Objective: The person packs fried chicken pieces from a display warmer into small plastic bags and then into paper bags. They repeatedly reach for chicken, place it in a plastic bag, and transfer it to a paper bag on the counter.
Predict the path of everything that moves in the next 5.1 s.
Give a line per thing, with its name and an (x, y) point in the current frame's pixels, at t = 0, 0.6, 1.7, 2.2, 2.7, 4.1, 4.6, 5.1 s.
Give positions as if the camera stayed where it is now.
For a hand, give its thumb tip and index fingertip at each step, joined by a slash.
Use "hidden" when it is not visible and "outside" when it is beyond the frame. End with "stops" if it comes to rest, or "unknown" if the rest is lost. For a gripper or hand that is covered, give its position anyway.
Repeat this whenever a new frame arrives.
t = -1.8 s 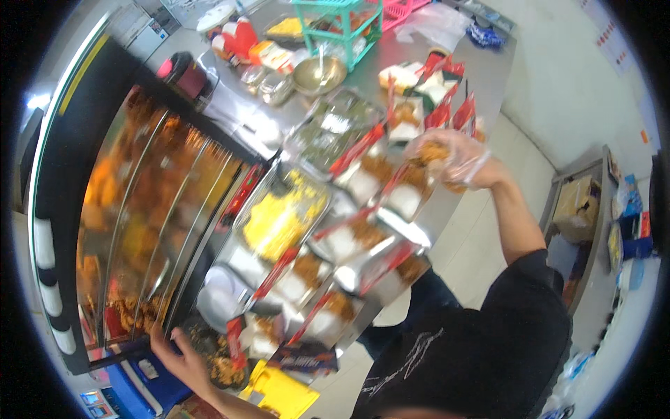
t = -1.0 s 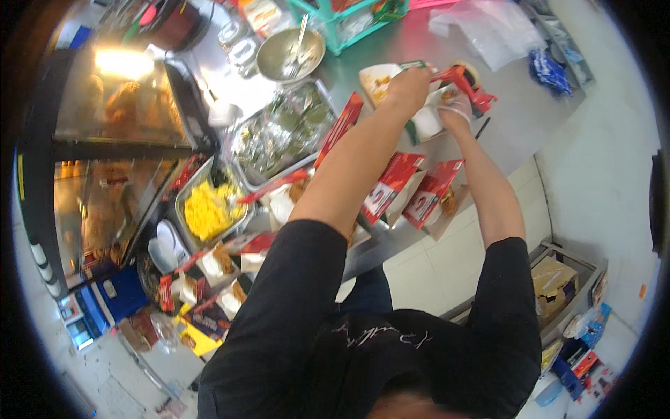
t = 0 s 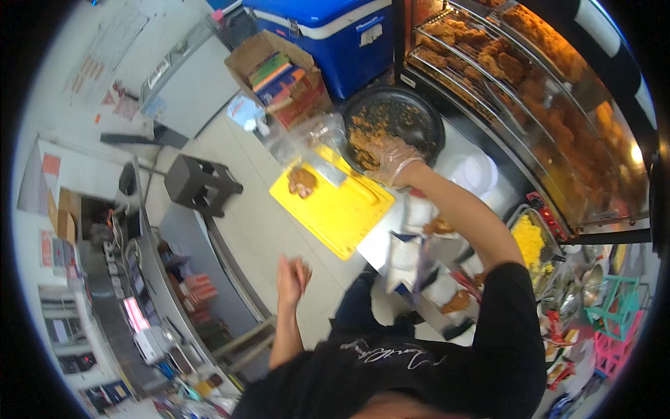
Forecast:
sliding glass warmer door: (560, 136) (560, 136) (560, 136) (560, 136) (568, 149) (507, 82) stops
left hand: (277, 255)/(298, 279) (261, 179)/(272, 211) (531, 350)/(540, 345) (545, 366)/(554, 360) (576, 109)/(536, 101) (396, 121)/(410, 122) (288, 240)/(278, 248) (285, 236)/(272, 245)
right hand: (368, 170)/(372, 142) (360, 110)/(361, 123) (528, 355)/(525, 354) (531, 351)/(532, 350) (553, 373)/(558, 369) (588, 121)/(591, 114) (568, 191)/(582, 179) (355, 206)/(363, 196)

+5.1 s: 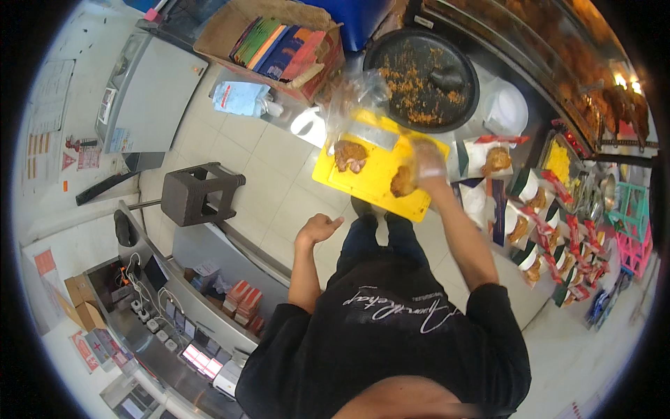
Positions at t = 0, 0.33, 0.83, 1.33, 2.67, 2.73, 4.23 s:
yellow-handled cleaver: (378, 136) (381, 140) (392, 136) (392, 136) (392, 136) (392, 136) (393, 160)
fried chicken piece: (403, 180) (406, 181) (405, 183) (602, 65) hidden hidden hidden
fried chicken piece: hidden hidden hidden hidden (496, 167) (457, 171) (400, 169)
left hand: (343, 217)/(329, 232) (349, 196)/(333, 209) (364, 198)/(352, 207) (360, 255)/(352, 265) (308, 265)/(307, 259) (311, 257)/(309, 256) (375, 166)/(365, 181)
right hand: (409, 163)/(412, 150) (420, 155)/(420, 144) (398, 181)/(409, 179) (615, 89)/(619, 89) (519, 162)/(512, 147) (468, 177)/(465, 161) (422, 206)/(423, 201)

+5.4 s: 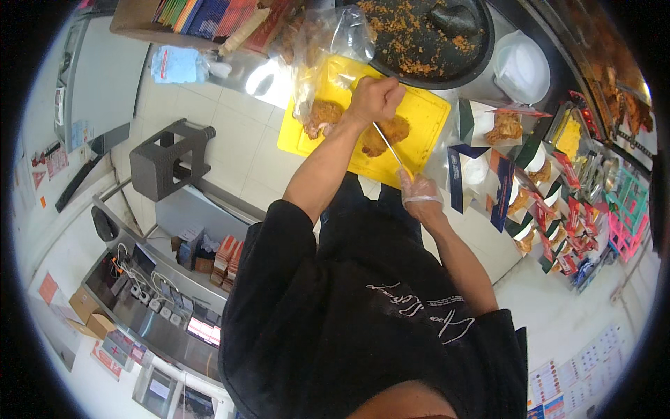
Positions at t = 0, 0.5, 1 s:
yellow-handled cleaver: (383, 137) (397, 136) (409, 133)
left hand: (403, 86)/(390, 96) (422, 95)/(405, 98) (425, 88)/(409, 95)
right hand: (398, 175)/(409, 187) (417, 167)/(424, 187) (426, 164)/(437, 184)

